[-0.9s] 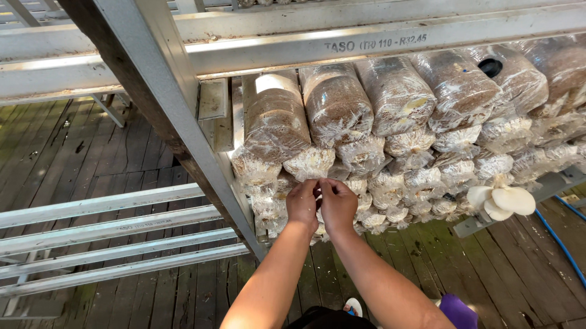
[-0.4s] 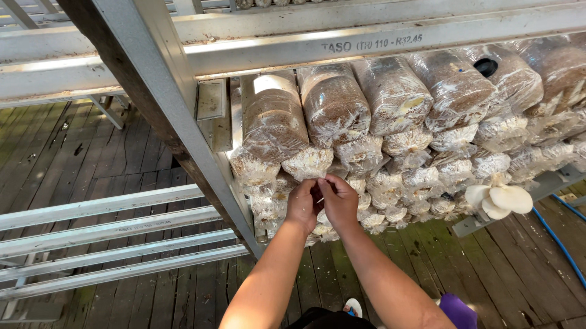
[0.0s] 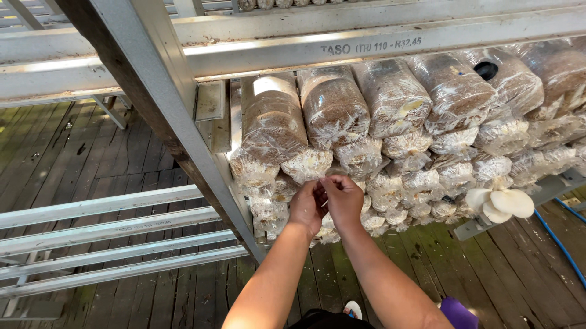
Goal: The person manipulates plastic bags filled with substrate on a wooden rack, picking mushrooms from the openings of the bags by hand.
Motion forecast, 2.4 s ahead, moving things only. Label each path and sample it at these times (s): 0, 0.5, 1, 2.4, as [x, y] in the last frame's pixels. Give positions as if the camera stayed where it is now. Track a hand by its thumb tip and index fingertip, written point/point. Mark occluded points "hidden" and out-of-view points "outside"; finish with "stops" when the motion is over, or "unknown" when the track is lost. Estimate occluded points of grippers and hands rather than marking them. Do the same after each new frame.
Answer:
plastic bag of mushroom substrate: [307, 164] [307, 164] [307, 164] [320, 159]
left hand: [321, 181]/[324, 183] [317, 180]/[323, 184] [317, 189]/[317, 187] [327, 167]/[322, 171]

